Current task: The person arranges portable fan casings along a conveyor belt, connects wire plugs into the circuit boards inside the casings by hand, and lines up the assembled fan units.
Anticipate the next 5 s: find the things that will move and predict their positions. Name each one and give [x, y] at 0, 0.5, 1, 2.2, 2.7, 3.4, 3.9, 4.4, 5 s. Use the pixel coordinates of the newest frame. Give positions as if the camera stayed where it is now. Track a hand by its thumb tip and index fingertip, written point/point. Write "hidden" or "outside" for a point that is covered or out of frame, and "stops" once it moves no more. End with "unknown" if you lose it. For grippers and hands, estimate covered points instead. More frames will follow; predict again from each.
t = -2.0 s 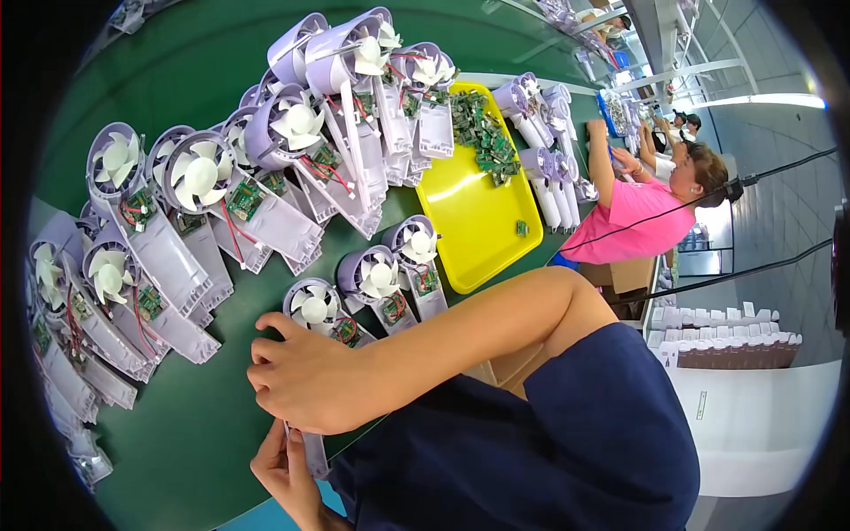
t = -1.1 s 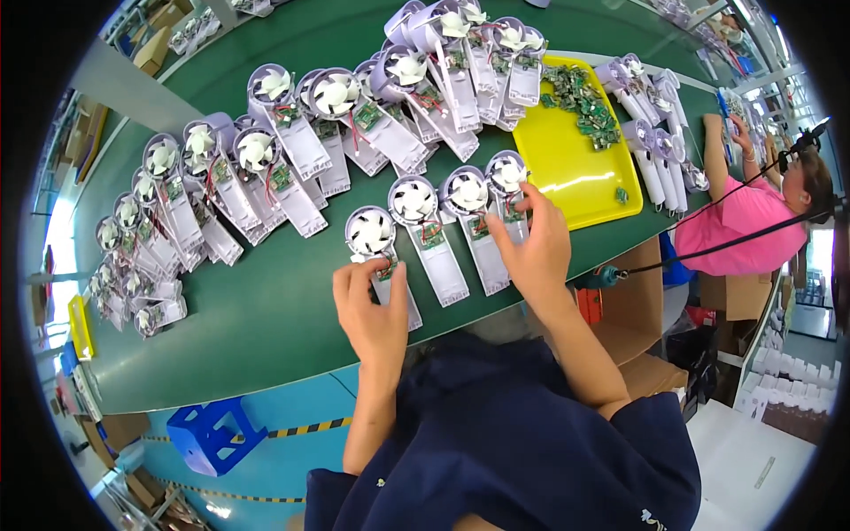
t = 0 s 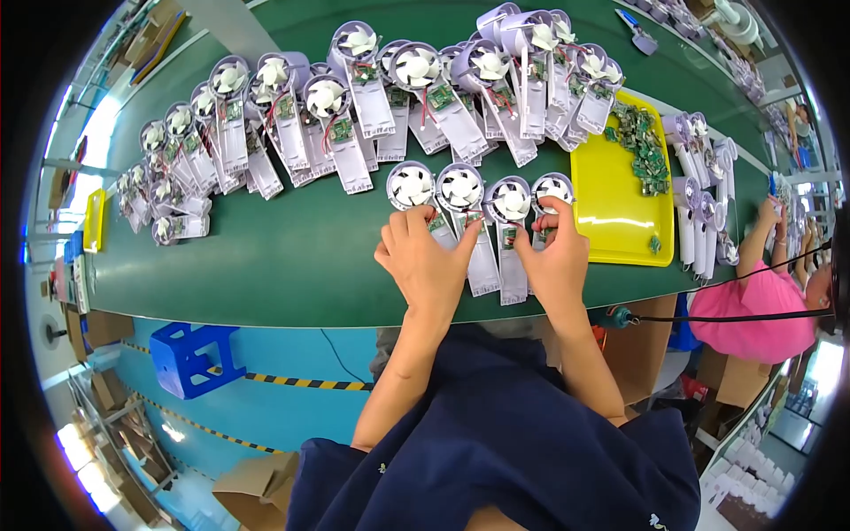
lilac fan casing with white blades: [420, 207] [407, 201] [389, 218] outside outside outside outside stops
lilac fan casing with white blades: [467, 223] [454, 222] [430, 235] outside outside outside outside stops
lilac fan casing with white blades: [510, 236] [515, 243] [529, 262] outside outside outside outside stops
lilac fan casing with white blades: [551, 215] [543, 200] [544, 211] outside outside outside outside stops
left hand: [473, 226]/[431, 213] [443, 215]/[428, 216] [418, 230]/[410, 236] outside [494, 3]/outside [494, 1]/outside [500, 93]/[512, 64] [434, 274]/[438, 262] [216, 212]/[188, 213]
right hand: [517, 232]/[539, 202] [522, 233]/[533, 193] [531, 246]/[537, 210] outside [520, 7]/outside [525, 8]/outside outside [547, 106]/[533, 109] outside

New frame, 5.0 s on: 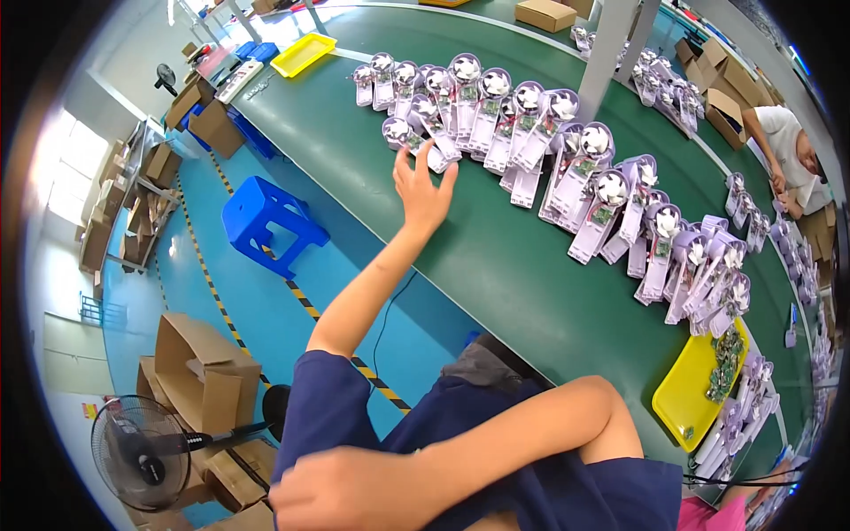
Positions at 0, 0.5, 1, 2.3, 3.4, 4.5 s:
lilac fan casing with white blades: [413, 142] [414, 144] [409, 150] [586, 336] [622, 363] [603, 362]
lilac fan casing with white blades: hidden hidden hidden [561, 325] [566, 321] [547, 288]
left hand: [452, 167]/[430, 143] [409, 127]/[389, 107] [408, 117]/[395, 105] [586, 312]/[602, 287] [561, 314]/[590, 282] [584, 372]/[600, 348]
right hand: outside [422, 189]/[437, 175] [425, 162]/[422, 176] [557, 368]/[558, 363] [609, 387]/[600, 391] [611, 376]/[613, 368]

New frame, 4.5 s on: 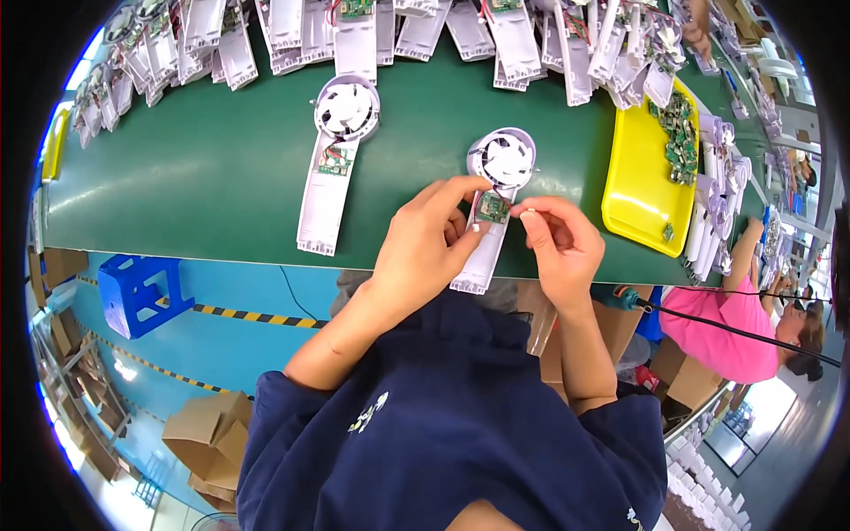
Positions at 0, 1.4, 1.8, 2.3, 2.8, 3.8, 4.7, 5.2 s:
left hand: [479, 224]/[482, 183] [464, 204]/[460, 209] [487, 223]/[483, 180] [482, 219]/[483, 183] stops
right hand: [521, 215]/[517, 202] [479, 221]/[486, 209] [510, 206]/[516, 197] [515, 216]/[510, 205] [524, 203]/[518, 191] [520, 203]/[511, 190] [512, 207]/[510, 198] [516, 205]/[501, 190]

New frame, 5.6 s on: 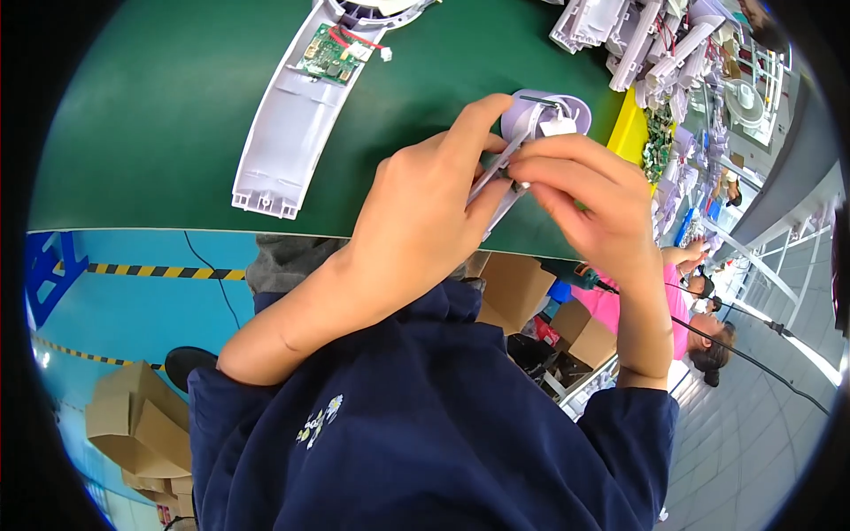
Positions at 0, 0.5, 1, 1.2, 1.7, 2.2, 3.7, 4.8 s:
lilac fan casing with white blades: [515, 166] [517, 161] [526, 156] [533, 157] [536, 158] [522, 170] stops
left hand: [493, 180]/[503, 105] [504, 174]/[519, 121] [482, 170]/[485, 157] [490, 166]/[485, 159] [488, 155]/[481, 149] [494, 192]/[493, 145] [494, 188]/[494, 165] [487, 162]/[480, 149]
right hand: [527, 184]/[516, 167] [535, 176]/[530, 154] [506, 176]/[512, 158] [503, 175]/[513, 161] [498, 162]/[516, 156] [545, 182]/[550, 171] [554, 164]/[558, 156] [533, 195]/[557, 169]

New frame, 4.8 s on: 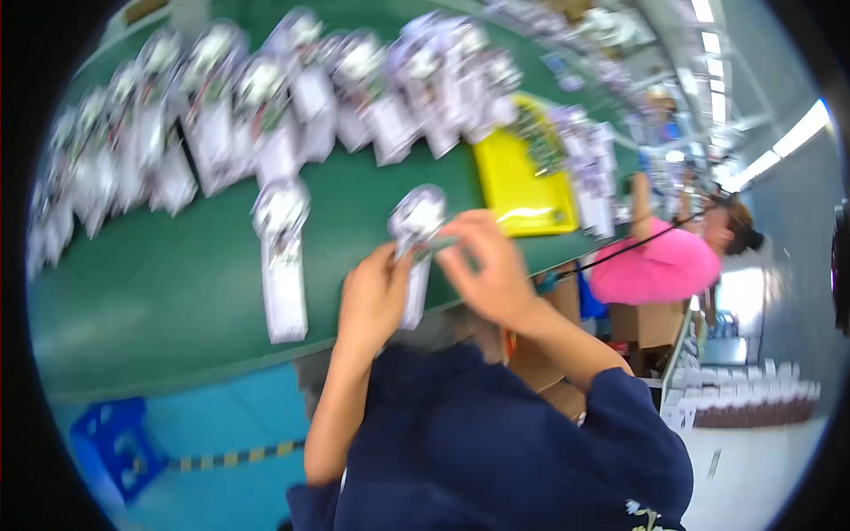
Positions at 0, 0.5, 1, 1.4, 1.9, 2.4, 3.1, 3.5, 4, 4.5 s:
lilac fan casing with white blades: [416, 250] [409, 255] [393, 268] [393, 268] [405, 229] [416, 201] stops
lilac fan casing with white blades: [282, 252] [282, 252] [282, 252] [282, 252] [282, 252] [279, 267] [356, 273] [361, 272] [364, 276] [366, 268]
left hand: [403, 257]/[401, 252] [398, 268]/[399, 261] [374, 282]/[377, 283] [367, 284]/[372, 288] [378, 261]/[370, 244] [288, 290]/[256, 252] [354, 284]/[339, 268] [334, 281]/[320, 273] [342, 288]/[336, 276] [358, 287]/[351, 277]
right hand: [439, 256]/[440, 231] [417, 263]/[440, 211] [390, 279]/[406, 221] [388, 279]/[411, 216] [407, 247]/[429, 189] [327, 270]/[310, 242] [360, 267]/[355, 255] [375, 260]/[367, 245] [378, 259]/[373, 250] [377, 276]/[373, 266]

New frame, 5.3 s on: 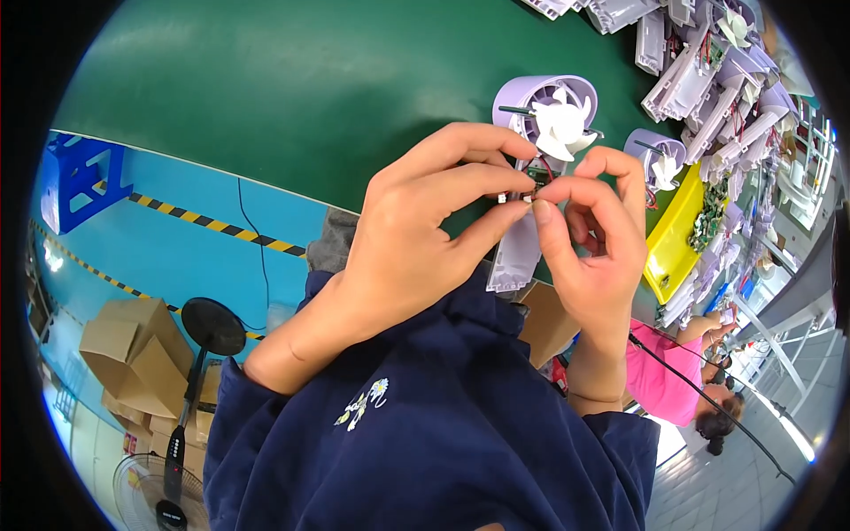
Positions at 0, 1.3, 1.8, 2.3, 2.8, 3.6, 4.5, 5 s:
lilac fan casing with white blades: [531, 183] [561, 166] [564, 164] [563, 166] [564, 165] [560, 162] [532, 167] [536, 170]
left hand: [510, 206]/[523, 189] [536, 197]/[537, 175] [532, 194]/[534, 176] [533, 184]/[530, 171] [534, 186]/[531, 175] [531, 176]/[533, 156] [518, 186]/[520, 163] [511, 174]/[514, 145]
right hand: [535, 207]/[545, 195] [565, 193]/[575, 184] [568, 191]/[577, 181] [567, 189]/[575, 175] [574, 191]/[573, 178] [569, 192]/[571, 173] [537, 193]/[545, 181] [541, 195]/[546, 165]

